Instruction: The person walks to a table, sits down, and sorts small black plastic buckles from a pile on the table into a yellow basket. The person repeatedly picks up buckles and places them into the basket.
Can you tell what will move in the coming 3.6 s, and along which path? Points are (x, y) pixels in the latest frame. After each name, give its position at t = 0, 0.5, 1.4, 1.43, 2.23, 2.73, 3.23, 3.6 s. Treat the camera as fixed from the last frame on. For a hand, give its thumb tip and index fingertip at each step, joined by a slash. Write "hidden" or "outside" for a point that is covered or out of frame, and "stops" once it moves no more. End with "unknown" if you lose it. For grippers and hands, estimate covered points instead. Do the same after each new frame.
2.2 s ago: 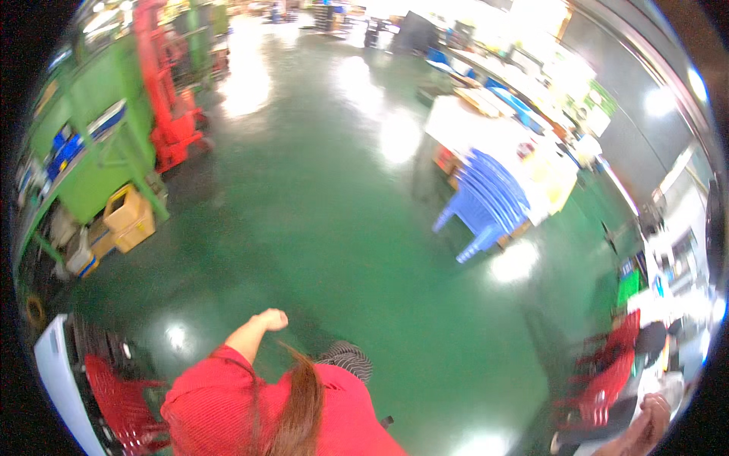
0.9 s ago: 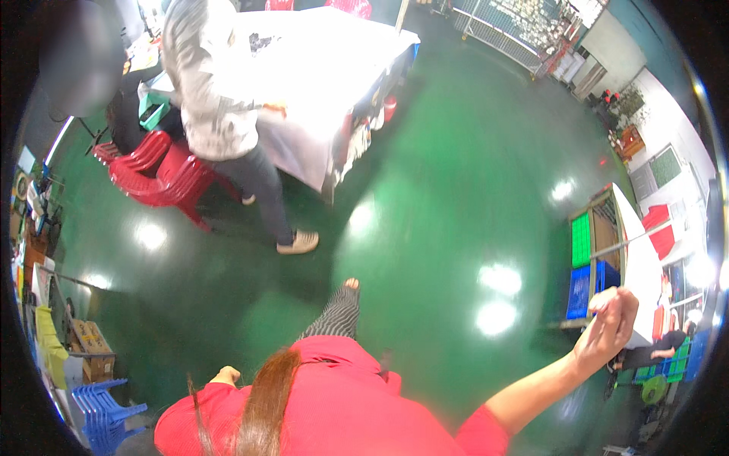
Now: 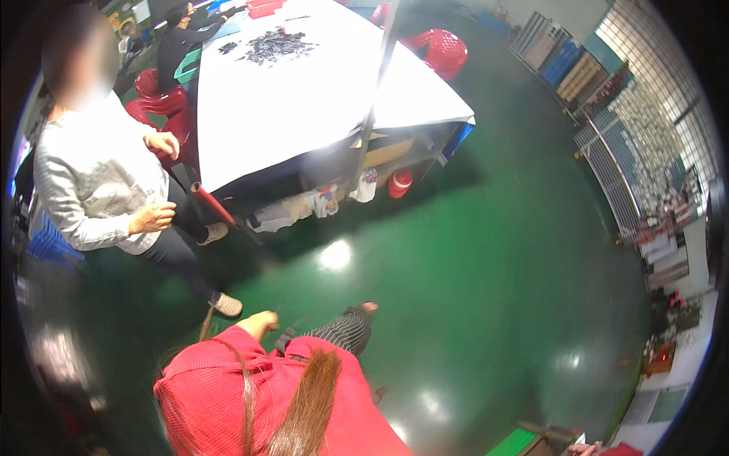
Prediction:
left hand: (270, 329)/(268, 327) (478, 205)/(476, 206) (461, 168)/(457, 170) (469, 153)/(465, 155) (453, 53)/(452, 52) (437, 21)/(436, 19) (416, 24)/(413, 23) (405, 19)/(402, 19)
right hand: (595, 448)/(592, 443) (666, 254)/(663, 256) (593, 97)/(591, 95) (592, 92)/(590, 91) (518, 29)/(516, 29) (481, 28)/(480, 28) (395, 14)/(390, 12) (394, 28)/(388, 29)

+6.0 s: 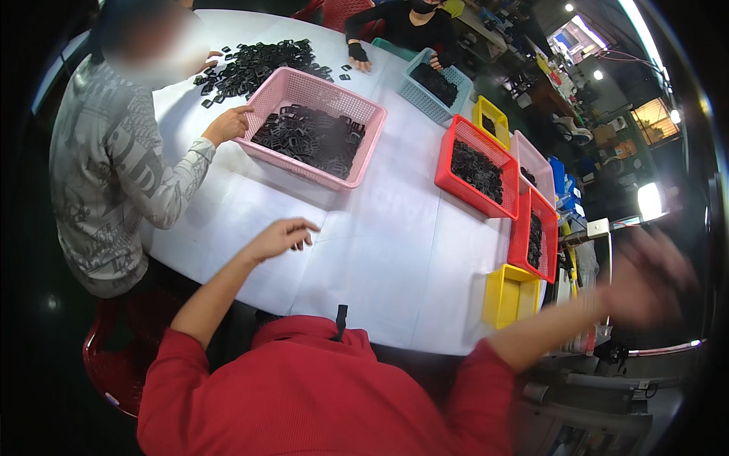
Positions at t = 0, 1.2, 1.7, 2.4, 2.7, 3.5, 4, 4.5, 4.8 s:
large pink basket of buckles: (310, 128) (362, 168) (355, 146) stops
left hand: (309, 234)/(319, 230) (292, 249)/(296, 231) (292, 245)/(297, 228) (287, 249)/(298, 236) (286, 244)/(298, 233) (285, 107)/(292, 101) (253, 67)/(252, 65) (270, 40)/(263, 39) (299, 19)/(302, 14)
right hand: (636, 241)/(639, 207) (423, 231)/(427, 211) (408, 198)/(413, 184) (348, 262)/(362, 248) (347, 261)/(362, 245) (337, 98)/(335, 98) (365, 75)/(374, 77) (335, 66)/(341, 55) (384, 95)/(383, 75)

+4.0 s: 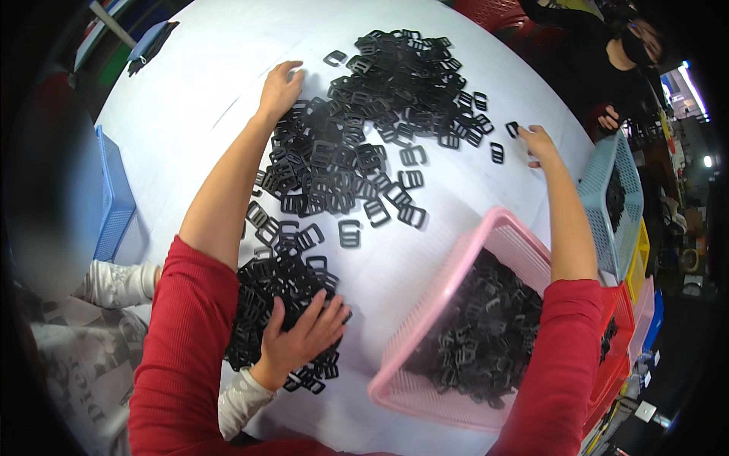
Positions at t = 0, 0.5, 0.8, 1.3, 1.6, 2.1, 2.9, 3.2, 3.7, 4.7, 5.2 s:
yellow plastic basket: outside outside outside (533, 454) outside outside outside hidden hidden hidden outside
left hand: (304, 70)/(304, 62) (341, 15)/(328, 11) outside outside outside outside outside (106, 400)/(108, 397) (113, 390)/(115, 390) (88, 138)/(89, 140) outside
right hand: (515, 127)/(524, 129) (475, 106)/(490, 83) (573, 378)/(604, 366) outside/(517, 455) outside outside outside unknown

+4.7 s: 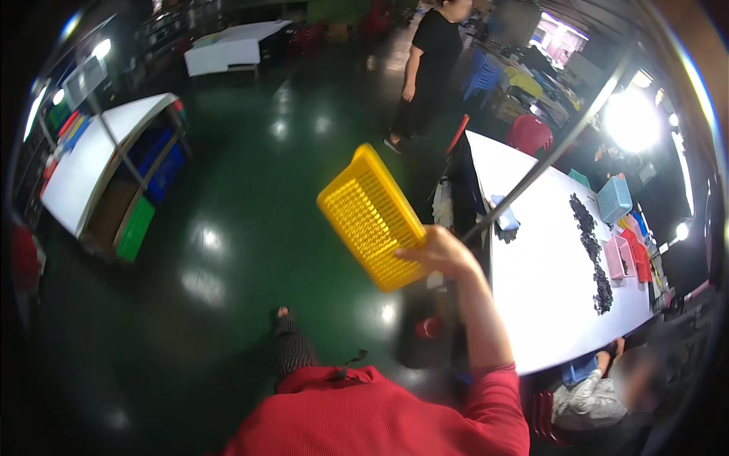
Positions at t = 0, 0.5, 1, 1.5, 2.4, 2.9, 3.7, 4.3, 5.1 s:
yellow plastic basket: (372, 217) (409, 98) (475, 57) (520, 113) (537, 190) (544, 175) (582, 166) (582, 166) (528, 175)
light blue plastic basket: (614, 199) (614, 199) (614, 199) (614, 199) (614, 199) (614, 199) (614, 199) (575, 238) (533, 254)
stack of red plastic armchairs: (530, 135) (530, 135) (530, 135) (530, 135) (524, 150) (515, 143) hidden hidden hidden
pile of black plastic buckles: (584, 222) (584, 222) (584, 222) (584, 222) (584, 222) (584, 222) (584, 222) (584, 222) (570, 230)
left hand: (256, 384)/(256, 386) (241, 106)/(240, 109) (385, 121)/(386, 124) (460, 109)/(460, 112) (507, 147)/(498, 149) (491, 141)/(486, 142) (559, 177)/(556, 174) (562, 184)/(559, 183) (591, 231)/(587, 238)
right hand: (394, 237)/(399, 230) (425, 128)/(419, 132) (482, 79)/(478, 81) (501, 121)/(503, 126) (507, 164)/(512, 179) (531, 163)/(536, 178) (580, 179)/(587, 183) (553, 229)/(554, 242) (504, 151)/(497, 156)

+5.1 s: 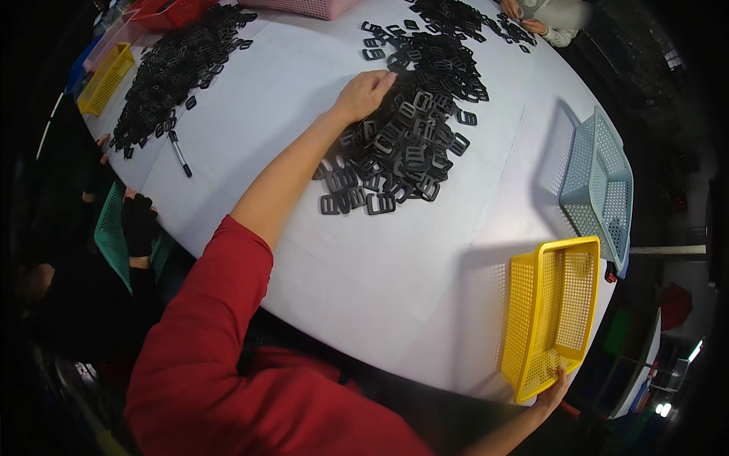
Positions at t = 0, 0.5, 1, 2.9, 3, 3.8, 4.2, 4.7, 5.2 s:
yellow plastic basket: (551, 317) (550, 310) (546, 322) (314, 410) (305, 412) (377, 378) (346, 373) stops
pile of black plastic buckles: (399, 142) (444, 166) (429, 176) (459, 189) stops
left hand: (392, 76)/(390, 82) (429, 59)/(428, 58) (450, 47)/(446, 43) (151, 285)/(222, 251) (133, 282)/(197, 248) (346, 320)/(355, 309) (293, 335)/(294, 301) (287, 337)/(295, 305) (400, 259)/(407, 249)
right hand: (560, 365)/(567, 354) (563, 359)/(567, 348) (562, 363)/(558, 353) (394, 416)/(427, 402) (376, 411)/(408, 397) (433, 428)/(463, 413) (413, 378)/(426, 360) (409, 384)/(425, 376) (438, 272)/(447, 256)

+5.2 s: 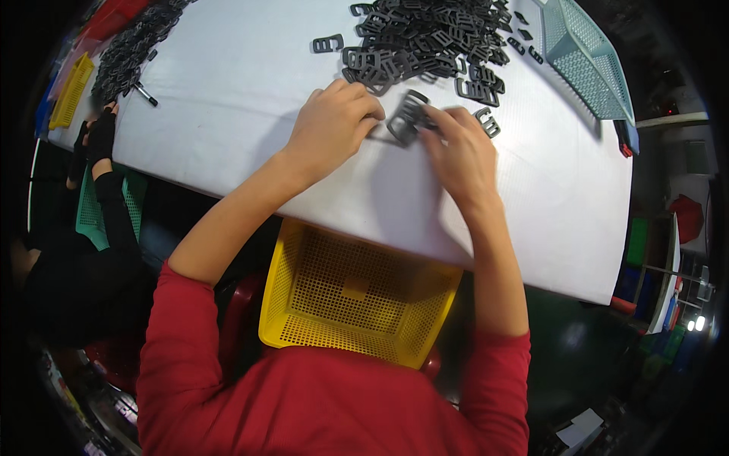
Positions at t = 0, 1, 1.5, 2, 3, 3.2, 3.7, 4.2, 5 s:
black plastic buckle: hidden hidden hidden (347, 135) (334, 148) stops
black plastic buckle: hidden hidden hidden (362, 124) (383, 142) stops
black plastic buckle: hidden hidden hidden hidden (357, 96) (334, 142) (334, 142) (312, 149) (291, 138)
left hand: (371, 123)/(376, 111) (432, 135)/(435, 127) (332, 105)/(346, 87) (334, 139)/(344, 126) (348, 90)/(356, 82) (338, 87)/(343, 75) (356, 77)/(357, 65) (331, 145)/(345, 119) (300, 123)/(304, 103)
right hand: (422, 131)/(427, 112) (486, 128)/(490, 110) (373, 127)/(386, 113) (375, 129)/(373, 120) (406, 85)/(392, 66) (433, 121)/(435, 98) (410, 95)/(409, 94) (453, 157)/(456, 139) (452, 133)/(451, 114)

